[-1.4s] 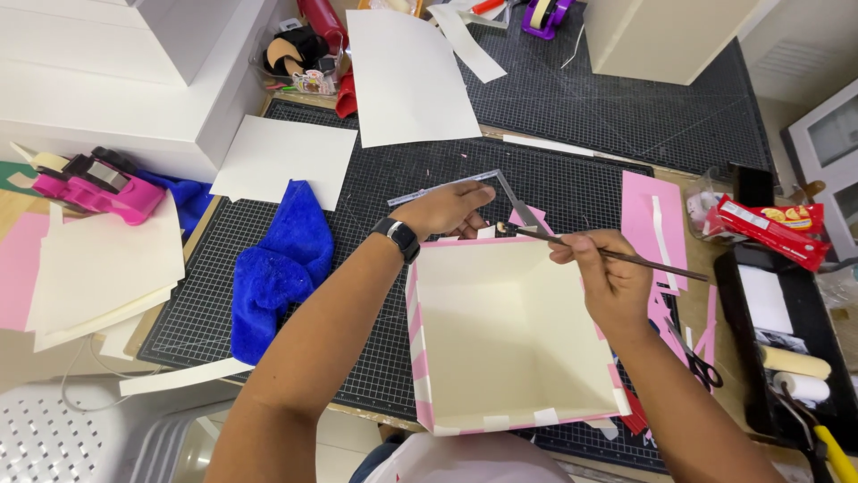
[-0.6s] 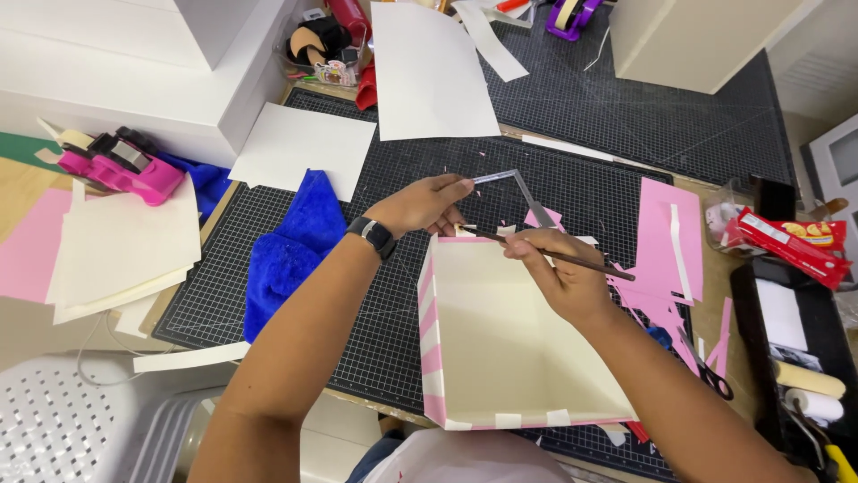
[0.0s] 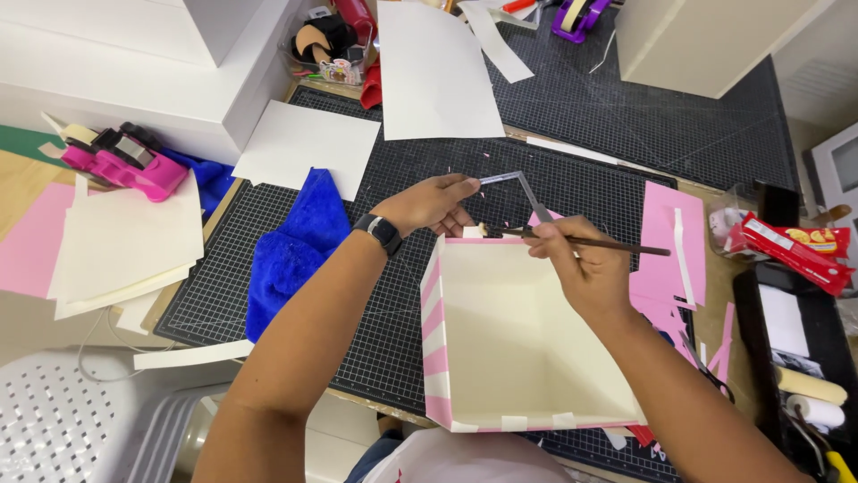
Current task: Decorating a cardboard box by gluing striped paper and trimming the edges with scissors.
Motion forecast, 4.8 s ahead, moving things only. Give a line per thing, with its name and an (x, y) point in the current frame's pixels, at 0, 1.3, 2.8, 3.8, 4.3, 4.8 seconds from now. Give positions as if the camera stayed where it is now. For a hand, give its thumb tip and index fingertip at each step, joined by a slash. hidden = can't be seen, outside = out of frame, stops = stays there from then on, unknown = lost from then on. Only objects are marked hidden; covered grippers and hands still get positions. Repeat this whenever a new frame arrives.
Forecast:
pink and white striped cardboard box: (526, 335) (527, 338) (510, 336) (493, 295) (480, 288) (479, 290)
long brown glue brush: (576, 240) (573, 249) hidden outside hidden hidden
red plastic scraper: (642, 435) (642, 435) (642, 435) (557, 337) (561, 322) (566, 320)
left hand: (473, 182)/(471, 184) (482, 177)/(475, 181) (437, 308)/(435, 212) (534, 450)/(525, 292) (545, 275)/(526, 256) (540, 277)/(527, 260)
right hand: (539, 230)/(534, 236) (549, 239)/(543, 243) outside/(857, 466) (546, 350)/(551, 331) (544, 326)/(552, 314) (549, 323)/(557, 310)

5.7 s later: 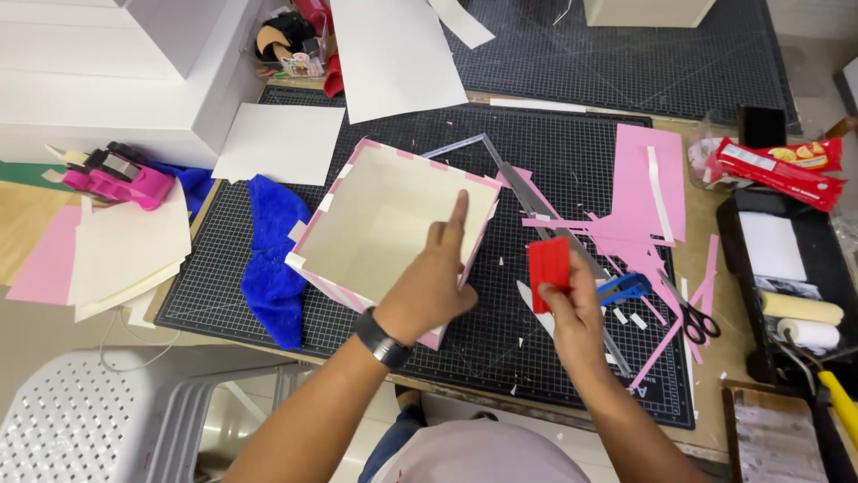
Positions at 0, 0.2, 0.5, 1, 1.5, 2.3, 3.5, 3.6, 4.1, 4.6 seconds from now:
pink and white striped cardboard box: (395, 239) (396, 241) (397, 240) (396, 239) (398, 237) (398, 237) (408, 217) (408, 219) (406, 225) (407, 228)
red plastic scraper: (548, 272) (505, 289) (491, 288) (551, 253) (509, 248) (535, 220) (663, 315) (663, 338) stops
left hand: (465, 291)/(457, 194) (455, 292)/(437, 205) (448, 259)/(434, 213) (491, 249)/(455, 177) (469, 228)/(441, 189) (497, 216)/(477, 170) (450, 285)/(486, 199) (444, 280)/(459, 209) (427, 279)/(421, 272) (428, 285)/(417, 259)
right hand: (539, 279)/(554, 249) (493, 303)/(499, 266) (484, 300)/(481, 257) (538, 260)/(553, 222) (498, 262)/(500, 220) (519, 229)/(535, 194) (649, 311)/(680, 292) (610, 294)/(625, 277) (460, 279)/(449, 274) (455, 281)/(460, 275)

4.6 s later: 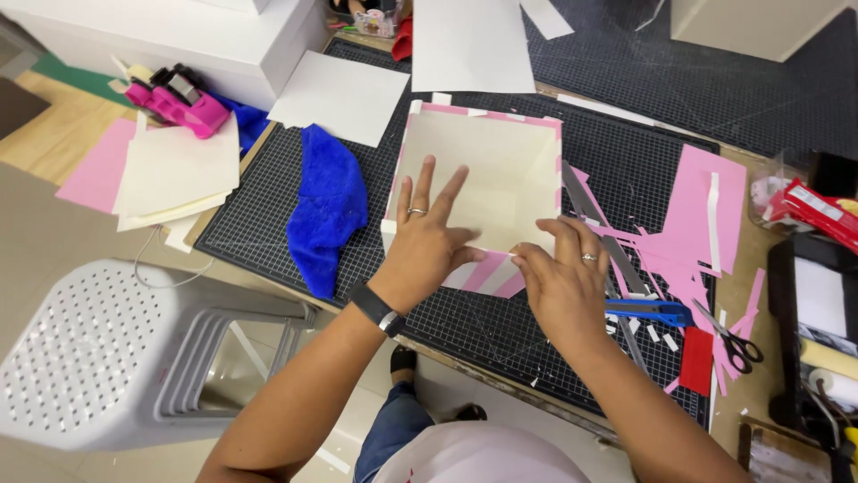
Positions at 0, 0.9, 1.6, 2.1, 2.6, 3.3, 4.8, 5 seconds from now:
pink and white striped cardboard box: (476, 199) (466, 195) (481, 215) (459, 207) (464, 236) (464, 244) stops
white bone folder: hidden hidden (581, 325) (580, 364) (485, 377) (486, 348) (439, 342) (425, 348)
left hand: (486, 259)/(478, 231) (441, 252)/(428, 243) (468, 127)/(500, 75) (446, 122)/(520, 78) (485, 301)/(536, 283) (472, 233)/(489, 194) stops
right hand: (514, 260)/(519, 255) (514, 263)/(521, 245) (583, 338)/(595, 334) (567, 385)/(598, 363) (486, 404)/(504, 377) (482, 373)/(498, 348) (437, 373)/(452, 345) (427, 375)/(440, 351)

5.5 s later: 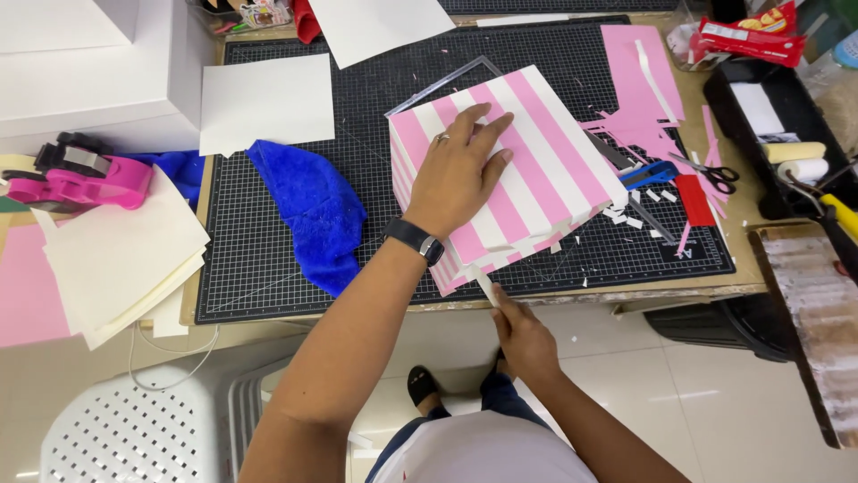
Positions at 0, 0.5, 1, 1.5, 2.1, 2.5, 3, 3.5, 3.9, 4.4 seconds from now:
pink and white striped cardboard box: (504, 174) (500, 174) (500, 174) (501, 174) (504, 176) (502, 175) (501, 175) (502, 174) (508, 155) (550, 189)
white bone folder: (487, 287) (504, 276) (531, 268) (492, 288) (497, 283) (502, 280) (509, 275) (629, 231) (624, 244) (619, 260)
left hand: (507, 153)/(508, 118) (508, 153)/(508, 119) (508, 153)/(508, 119) (507, 153)/(507, 119) (507, 153)/(507, 119) (506, 152)/(508, 119) (496, 142)/(502, 112) (471, 280)/(407, 234) (455, 262)/(429, 216) (456, 193)/(434, 137)
right hand: (490, 315)/(489, 287) (515, 305)/(516, 276) (530, 295)/(534, 269) (501, 315)/(499, 285) (502, 311)/(504, 281) (509, 305)/(512, 274) (522, 301)/(520, 274) (626, 257)/(637, 223) (576, 211)/(599, 243) (612, 149)/(627, 181)

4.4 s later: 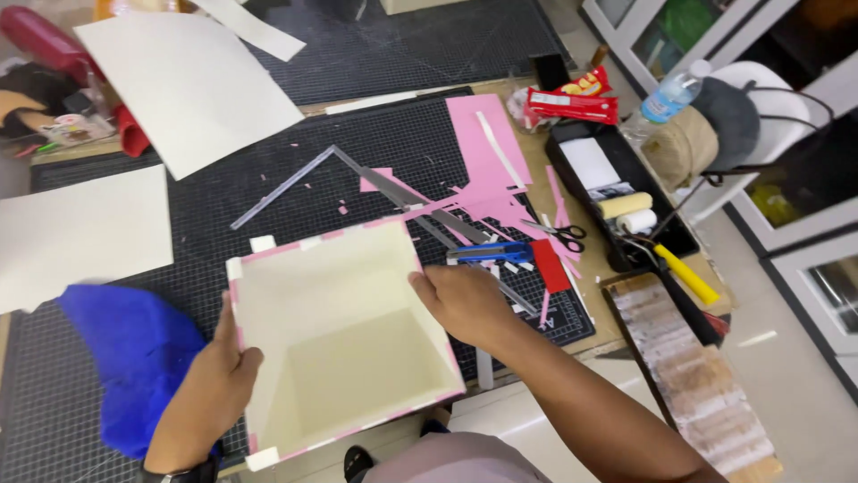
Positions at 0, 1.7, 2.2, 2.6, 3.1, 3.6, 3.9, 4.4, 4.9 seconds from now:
pink and white striped cardboard box: (343, 342) (359, 289) (359, 289) (359, 289) (368, 299) stops
long brown glue brush: (678, 209) (625, 154) (643, 159) (654, 167) (610, 142) (446, 198) (403, 196) (394, 191) (389, 187)
right hand: (414, 275)/(441, 301) (622, 148)/(623, 153) (629, 156)/(629, 168) (632, 162)/(648, 179) (605, 129)/(603, 142) (389, 194)/(400, 200) (350, 198)/(365, 202) (339, 193)/(352, 198) (335, 191)/(351, 197)

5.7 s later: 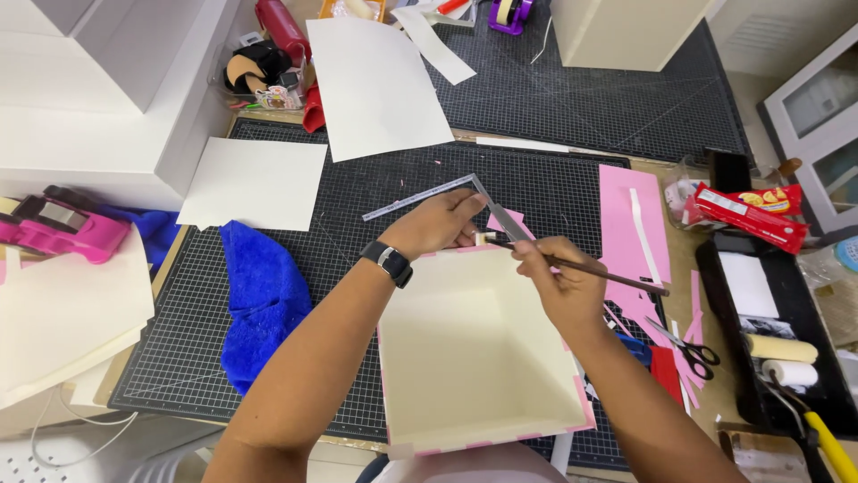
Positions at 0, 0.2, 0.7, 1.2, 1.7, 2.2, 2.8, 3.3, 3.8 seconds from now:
long brown glue brush: (574, 264) (611, 264) (548, 262) (520, 260) (532, 249) (532, 250) (532, 250) (479, 236) (463, 240)
left hand: (482, 198)/(483, 202) (482, 231)/(483, 200) (440, 235)/(454, 199) (443, 200)/(449, 201) (438, 197)/(444, 198) (436, 194)/(441, 196) (394, 196)/(400, 198) (372, 199)/(389, 205) (373, 197)/(395, 202)
right hand: (525, 246)/(530, 254) (552, 241)/(553, 251) (481, 249)/(495, 256) (461, 245)/(474, 254) (476, 237)/(485, 249) (470, 238)/(480, 248) (463, 238)/(474, 246) (418, 234)/(432, 243) (410, 235)/(422, 246)

